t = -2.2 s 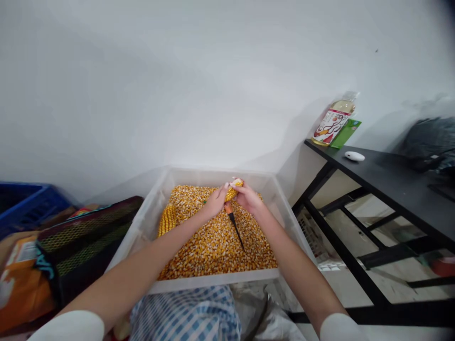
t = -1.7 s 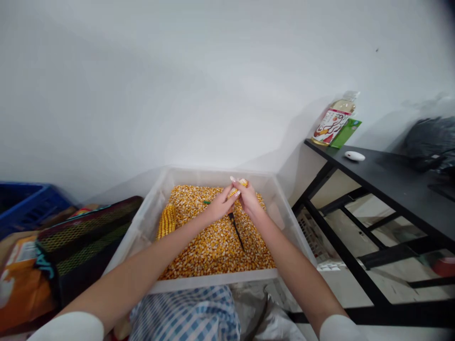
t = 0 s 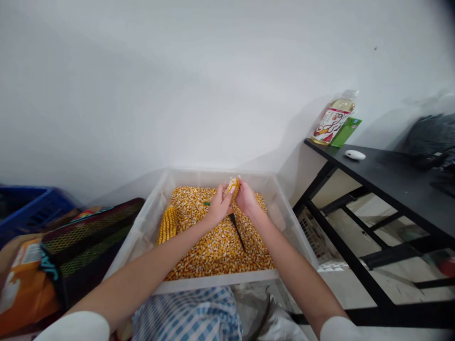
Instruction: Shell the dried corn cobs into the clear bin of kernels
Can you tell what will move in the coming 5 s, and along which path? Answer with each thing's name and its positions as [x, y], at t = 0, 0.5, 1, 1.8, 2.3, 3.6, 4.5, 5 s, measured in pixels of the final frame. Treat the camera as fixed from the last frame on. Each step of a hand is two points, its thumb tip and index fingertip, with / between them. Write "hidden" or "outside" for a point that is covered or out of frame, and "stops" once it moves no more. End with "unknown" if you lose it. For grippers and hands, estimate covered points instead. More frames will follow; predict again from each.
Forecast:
partly shelled yellow corn cob: [232, 189] [234, 197] [232, 190] [224, 189] [225, 192] stops
left hand: [234, 192]/[233, 188] [234, 192]/[236, 195] [227, 187]/[230, 190] [225, 180]/[226, 186] [229, 189]/[226, 189] [223, 190]/[222, 189] [227, 192]/[226, 187] [227, 193]/[226, 188]

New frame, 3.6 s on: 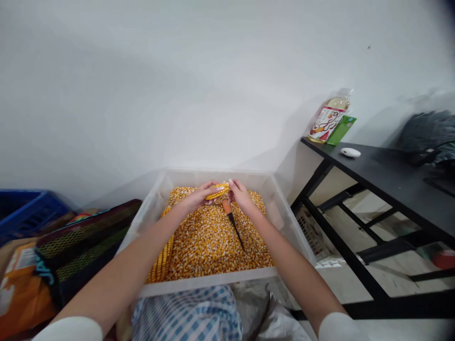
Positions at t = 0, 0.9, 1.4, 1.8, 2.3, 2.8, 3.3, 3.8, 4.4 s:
left hand: [221, 189]/[220, 189] [225, 191]/[224, 187] [225, 192]/[224, 187] [226, 192]/[224, 188] [229, 193]/[226, 187] [229, 194]/[225, 190] [226, 191]/[223, 193] [229, 194]/[226, 193] [224, 187]/[223, 192]

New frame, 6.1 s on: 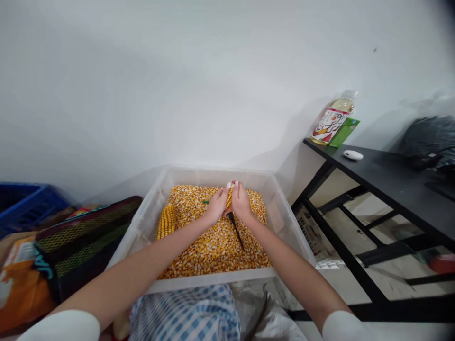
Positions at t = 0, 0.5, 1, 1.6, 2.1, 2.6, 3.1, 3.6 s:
partly shelled yellow corn cob: [230, 196] [225, 189] [219, 197] [216, 199] [219, 204] [215, 197] stops
left hand: [231, 186]/[233, 199] [220, 180]/[229, 190] [219, 177]/[219, 188] [215, 182]/[210, 196] [216, 186]/[210, 196] [213, 180]/[207, 193] [205, 179]/[206, 189] [206, 179]/[206, 191]
right hand: [236, 184]/[230, 185] [233, 180]/[226, 183] [220, 188]/[215, 192] [218, 193]/[214, 202] unknown

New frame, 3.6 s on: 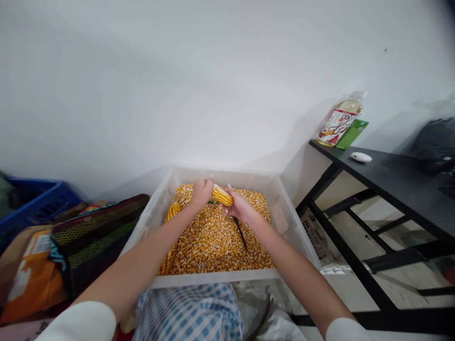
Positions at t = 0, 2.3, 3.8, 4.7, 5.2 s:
partly shelled yellow corn cob: [221, 195] [240, 197] [239, 194] [238, 192] [234, 192]
left hand: [211, 179]/[211, 190] [240, 192]/[244, 198] [235, 183]/[236, 188] [239, 201]/[236, 199] [234, 199]/[229, 196]
right hand: [228, 185]/[220, 194] [246, 183]/[246, 193] [250, 180]/[248, 188] [246, 179]/[244, 186] [238, 180]/[238, 186]

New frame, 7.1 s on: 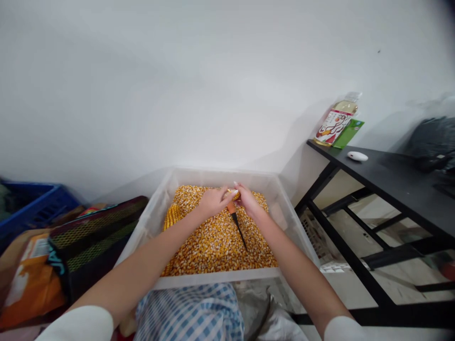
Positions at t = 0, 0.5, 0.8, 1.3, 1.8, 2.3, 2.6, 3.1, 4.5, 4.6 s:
left hand: [235, 195]/[229, 196] [228, 183]/[233, 192] [225, 178]/[235, 199] [230, 182]/[231, 200] [230, 181]/[233, 198] [224, 182]/[231, 198] stops

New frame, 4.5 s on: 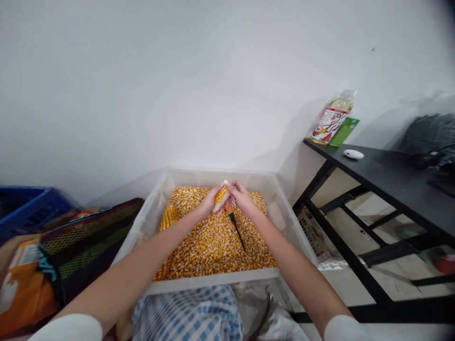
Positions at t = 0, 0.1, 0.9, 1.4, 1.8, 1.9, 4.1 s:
left hand: [222, 185]/[225, 203] [220, 185]/[224, 202] [225, 185]/[226, 199] [223, 184]/[225, 201] [223, 185]/[230, 189] stops

